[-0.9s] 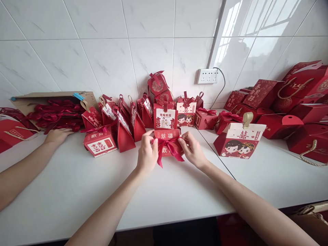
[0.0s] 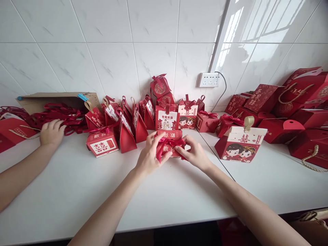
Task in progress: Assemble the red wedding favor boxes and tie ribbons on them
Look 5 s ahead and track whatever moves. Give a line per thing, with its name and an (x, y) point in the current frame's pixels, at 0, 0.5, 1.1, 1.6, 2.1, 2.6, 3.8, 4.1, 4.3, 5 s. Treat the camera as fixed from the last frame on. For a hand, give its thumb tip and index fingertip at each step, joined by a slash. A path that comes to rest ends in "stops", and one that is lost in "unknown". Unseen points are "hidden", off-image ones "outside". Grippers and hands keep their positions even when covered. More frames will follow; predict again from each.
red favor box with ribbon: (170, 144) (165, 148) (168, 154) (173, 188) (175, 216) (181, 209) (180, 212) (178, 216) (178, 215) (175, 213)
left hand: (169, 150)/(163, 134) (138, 128)/(143, 130) (154, 100)/(156, 108) (150, 113)/(148, 121) (137, 160)/(129, 168) (147, 183)/(143, 184) (166, 187)/(150, 197) (169, 193)/(146, 201) (167, 197)/(147, 207) (161, 194)/(144, 205)
right hand: (175, 146)/(181, 147) (193, 130)/(194, 136) (190, 86)/(183, 98) (214, 99)/(210, 115) (213, 176)/(232, 194) (200, 195)/(204, 197) (196, 196)/(210, 203) (197, 194)/(211, 204) (199, 191)/(211, 204) (195, 201)/(205, 203)

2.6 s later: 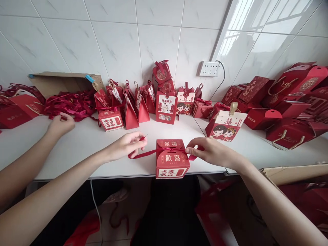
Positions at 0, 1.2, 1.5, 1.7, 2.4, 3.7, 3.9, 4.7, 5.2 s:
left hand: (148, 142)/(145, 145) (162, 145)/(151, 150) (163, 147)/(148, 152) (162, 150)/(148, 156) (158, 147)/(146, 156) (154, 154)/(149, 166) (155, 155)/(150, 166) (152, 155)/(144, 164) (152, 147)/(151, 148)
right hand: (184, 150)/(188, 155) (181, 147)/(191, 156) (182, 148)/(191, 157) (183, 145)/(192, 157) (180, 152)/(188, 158) (180, 153)/(182, 161) (180, 154)/(182, 161) (186, 151)/(193, 159) (167, 142)/(168, 148)

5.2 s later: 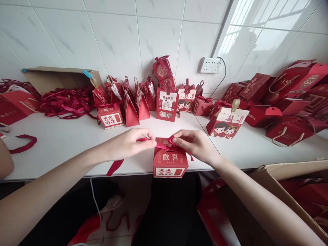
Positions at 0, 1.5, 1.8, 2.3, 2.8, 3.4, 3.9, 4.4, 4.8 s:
left hand: (155, 145)/(153, 146) (169, 135)/(166, 136) (163, 143)/(163, 145) (168, 144)/(167, 150) (168, 143)/(172, 150) (163, 139)/(166, 151) (156, 155)/(156, 160) (157, 154)/(159, 158) (156, 154)/(157, 160)
right hand: (171, 139)/(171, 145) (166, 148)/(175, 136) (168, 143)/(177, 140) (169, 143)/(174, 143) (174, 144)/(173, 146) (179, 149)/(174, 153) (192, 156)/(181, 157) (190, 155)/(179, 155) (186, 147)/(193, 163)

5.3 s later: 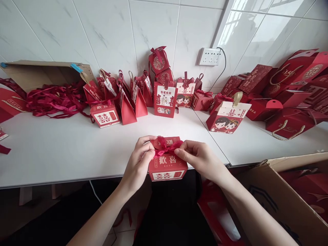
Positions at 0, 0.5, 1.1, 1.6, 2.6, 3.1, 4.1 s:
left hand: (152, 148)/(151, 160) (152, 150)/(148, 162) (151, 148)/(152, 143) (170, 152)/(169, 154) (168, 147)/(170, 140) (151, 145)/(138, 161) (154, 148)/(146, 162)
right hand: (174, 149)/(183, 159) (181, 150)/(189, 156) (187, 140)/(187, 156) (180, 129)/(181, 135) (176, 146)/(189, 159) (179, 144)/(191, 158) (185, 145)/(193, 159)

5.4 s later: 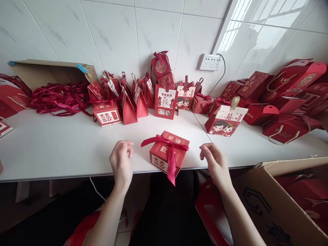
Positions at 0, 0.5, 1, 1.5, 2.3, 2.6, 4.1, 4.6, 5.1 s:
red favor box with ribbon: (169, 152) (171, 153) (176, 158) (183, 154) (220, 165) (257, 186) outside outside outside
left hand: (126, 143)/(133, 145) (153, 153)/(146, 169) (166, 186)/(165, 195) (153, 157)/(152, 167) (229, 195)/(245, 199) (279, 234)/outside unknown
right hand: (202, 146)/(201, 150) (173, 172)/(188, 135) (182, 180)/(187, 136) (188, 176)/(197, 135) (219, 192)/(250, 147) (250, 213)/(314, 169) outside outside outside

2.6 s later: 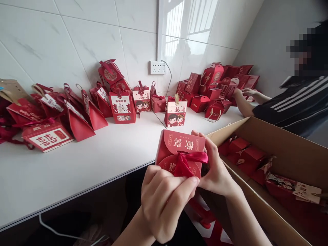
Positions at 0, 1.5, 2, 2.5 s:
red favor box with ribbon: (180, 156) (220, 162) (228, 159) (229, 160)
left hand: (187, 181)/(195, 178) (232, 182)/(248, 186) (235, 175)/(253, 177) unknown
right hand: (184, 177)/(200, 134) (219, 186)/(249, 139) (224, 183)/(253, 140) (229, 181)/(259, 140)

